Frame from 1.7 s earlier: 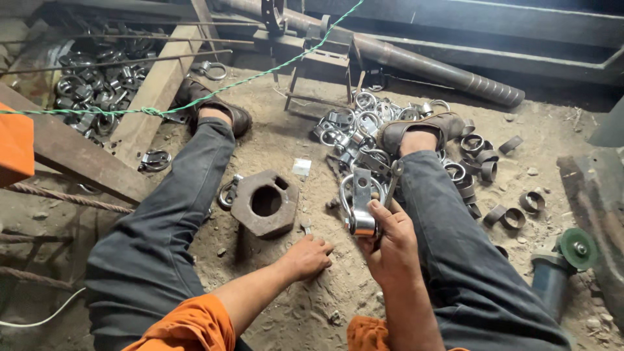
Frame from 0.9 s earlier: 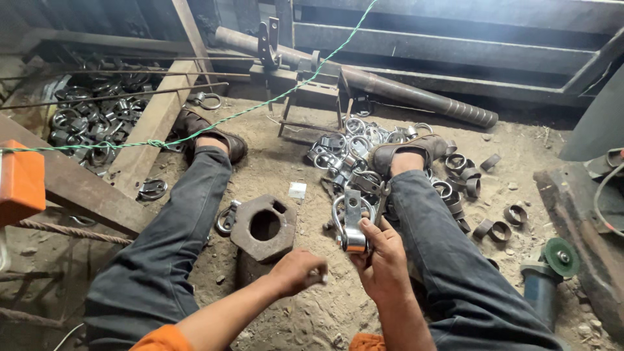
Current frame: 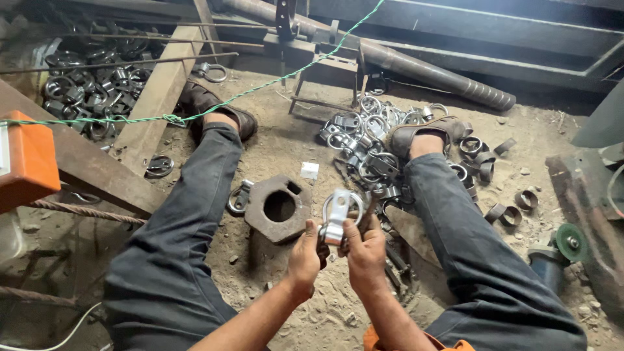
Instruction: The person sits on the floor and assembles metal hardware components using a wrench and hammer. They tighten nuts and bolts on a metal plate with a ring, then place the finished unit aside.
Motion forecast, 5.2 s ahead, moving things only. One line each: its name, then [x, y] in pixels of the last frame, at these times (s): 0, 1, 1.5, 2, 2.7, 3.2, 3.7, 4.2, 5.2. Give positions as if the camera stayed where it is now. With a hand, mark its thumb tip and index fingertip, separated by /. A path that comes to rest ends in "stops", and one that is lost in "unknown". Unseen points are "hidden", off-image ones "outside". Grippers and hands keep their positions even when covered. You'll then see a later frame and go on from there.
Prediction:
steel ring and bracket assembly: [340, 215] [327, 216] [311, 207] [310, 200] [299, 195] [305, 201] [301, 198] [312, 208] [316, 211]
brownish open-end wrench: [369, 212] [352, 213] [348, 207] [342, 225] [316, 242] [323, 229] [314, 239] [325, 232] [327, 233]
left hand: [307, 223]/[335, 231] [315, 222]/[317, 211] [304, 209]/[308, 201] [299, 202]/[311, 208] [294, 204]/[297, 205] [297, 204]/[305, 211] [295, 207]/[299, 207] [302, 207]/[309, 216] [305, 209]/[311, 219]
right hand: [348, 221]/[349, 217] [334, 222]/[335, 216] [349, 216]/[337, 210] [337, 236]/[330, 219] [321, 243]/[313, 258] [326, 233]/[328, 225] [318, 243]/[313, 264] [324, 237]/[340, 243] [325, 239]/[340, 243]

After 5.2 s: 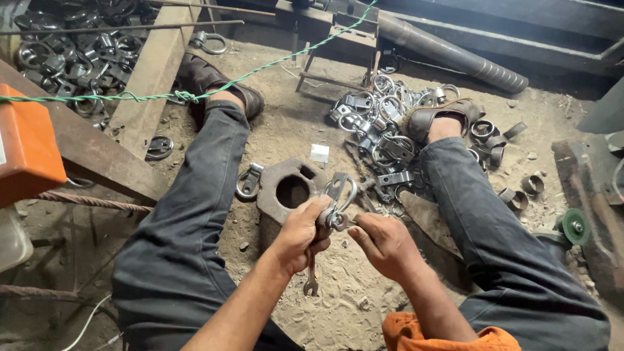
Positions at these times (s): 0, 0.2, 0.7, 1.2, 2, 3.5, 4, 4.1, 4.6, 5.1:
steel ring and bracket assembly: [336, 200] [343, 207] [322, 188] [340, 201] [325, 190] [339, 202] [318, 187] [325, 191] [331, 198] [326, 193]
brownish open-end wrench: [349, 223] [351, 228] [336, 230] [351, 226] [341, 224] [345, 228] [342, 223] [339, 229] stops
slim steel open-end wrench: [311, 272] [309, 278] [311, 274] [312, 269] [311, 259] [308, 265] [310, 257] [314, 259] stops
left hand: [325, 197]/[331, 209] [332, 204]/[335, 214] [312, 192]/[319, 197] [326, 196]/[332, 208] [312, 191]/[322, 195] [323, 196]/[330, 206] [303, 186]/[316, 190] [310, 189]/[320, 195] [315, 194]/[329, 199] [309, 190]/[320, 196]
right hand: [348, 230]/[363, 233] [353, 235]/[359, 234] [340, 231]/[335, 258] [352, 233]/[370, 236] [344, 232]/[358, 241] [345, 236]/[359, 241] [340, 232]/[342, 257] [342, 234]/[354, 247] [331, 236]/[334, 262] [341, 234]/[353, 242]

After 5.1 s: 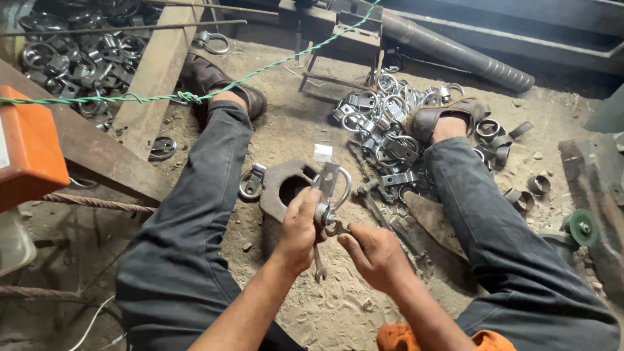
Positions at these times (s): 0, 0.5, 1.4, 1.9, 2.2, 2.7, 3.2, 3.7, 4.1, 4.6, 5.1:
steel ring and bracket assembly: [330, 194] [332, 198] [346, 205] [331, 198] [329, 198] [341, 199] [356, 220] [348, 213] [332, 203] [327, 193] [319, 195]
brownish open-end wrench: [341, 229] [338, 231] [356, 229] [340, 232] [331, 244] [353, 229] [359, 246] [351, 238] [341, 237] [339, 230] [335, 229]
slim steel open-end wrench: [319, 261] [319, 265] [323, 277] [323, 265] [323, 267] [323, 271] [308, 281] [320, 274] [322, 265] [311, 268] [313, 269]
left hand: [313, 192]/[324, 197] [315, 194]/[327, 204] [333, 203]/[343, 220] [320, 198]/[330, 210] [321, 205]/[330, 208] [324, 197]/[335, 210] [351, 220]/[351, 230] [336, 210]/[339, 222] [322, 203]/[329, 212] [321, 198]/[331, 202] [322, 204]/[329, 207]
right hand: [344, 236]/[357, 244] [338, 235]/[340, 260] [356, 236]/[374, 242] [341, 237]/[337, 257] [339, 247]/[335, 276] [355, 236]/[370, 245] [362, 256]/[373, 255] [353, 246]/[369, 251] [342, 243]/[354, 265] [342, 237]/[348, 263] [338, 239]/[341, 262]

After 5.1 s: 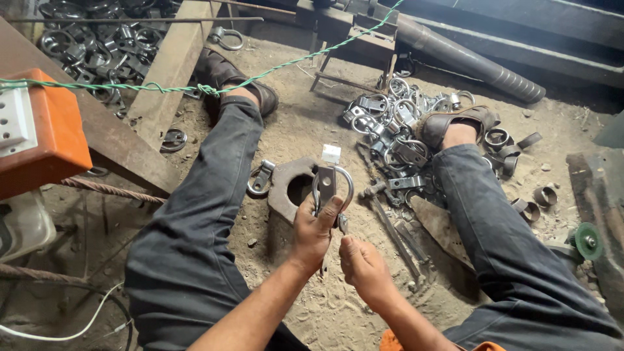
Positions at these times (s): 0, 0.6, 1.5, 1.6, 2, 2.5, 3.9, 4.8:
steel ring and bracket assembly: [331, 193] [341, 193] [346, 202] [342, 199] [336, 190] [353, 200] [351, 203] [344, 199]
brownish open-end wrench: [344, 228] [348, 237] [351, 233] [348, 232] [355, 226] [358, 232] [359, 234] [347, 243]
left hand: [335, 201]/[341, 206] [344, 206]/[344, 202] [334, 196]/[340, 211] [332, 196]/[342, 207] [325, 191]/[338, 201] [338, 195]/[347, 210] [343, 199]/[349, 213] [343, 205]/[346, 205]
right hand: [347, 238]/[349, 262] [354, 244]/[349, 271] [353, 239]/[362, 254] [347, 238]/[354, 265] [356, 235]/[357, 260] [359, 238]/[370, 250] [359, 242]/[367, 245] [351, 250]/[341, 273]

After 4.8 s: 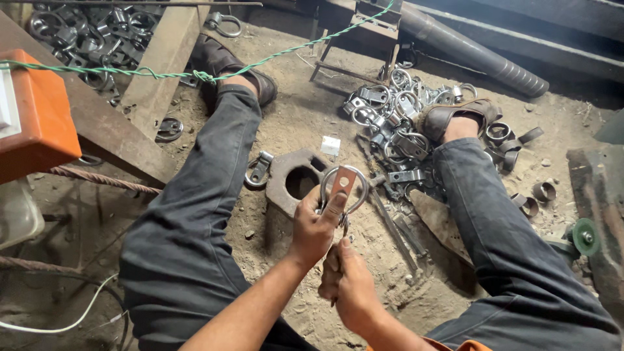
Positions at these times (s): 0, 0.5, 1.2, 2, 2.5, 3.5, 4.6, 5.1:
steel ring and bracket assembly: [342, 191] [362, 203] [376, 212] [374, 225] [408, 217] [399, 221] [373, 191] [373, 197]
brownish open-end wrench: [344, 236] [396, 195] [406, 204] [404, 201] [455, 199] [450, 202] [450, 211] [434, 207]
left hand: [341, 198]/[344, 198] [356, 198]/[363, 205] [384, 235]/[373, 187] [361, 232]/[371, 209] [392, 278]/[389, 250] [369, 262]/[380, 227] [357, 214]/[364, 210] [361, 222]/[368, 218]
right hand: [348, 242]/[339, 265] [389, 200]/[374, 203] [401, 203]/[388, 209] [390, 203]/[379, 211] [446, 192]/[433, 196] [442, 195]/[426, 202] [407, 228]/[399, 228] [437, 230]/[431, 227]

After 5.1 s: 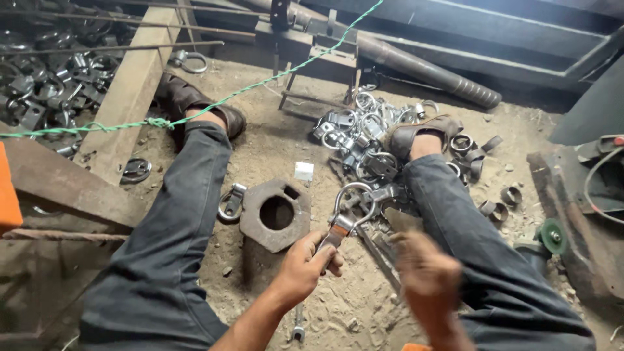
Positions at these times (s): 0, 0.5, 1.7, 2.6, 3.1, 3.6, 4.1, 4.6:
steel ring and bracket assembly: [344, 219] [337, 218] [364, 241] [339, 247] [318, 242] [295, 231] [301, 236] [307, 243]
brownish open-end wrench: [405, 224] [405, 219] [402, 206] [373, 221] [362, 218] [317, 265] [323, 267] [328, 260]
left hand: [334, 246]/[342, 241] [337, 244]/[345, 246] [353, 274]/[356, 269] [340, 240]/[335, 249] [312, 221]/[316, 243] [274, 214]/[296, 233] [266, 213]/[300, 238] [289, 209]/[304, 239]
right hand: [410, 247]/[403, 244] [407, 232]/[398, 228] [399, 227]/[380, 226] [366, 236]/[353, 248] [375, 234]/[354, 233] [320, 280]/[312, 284] [327, 276]/[333, 286] [329, 269]/[346, 270]

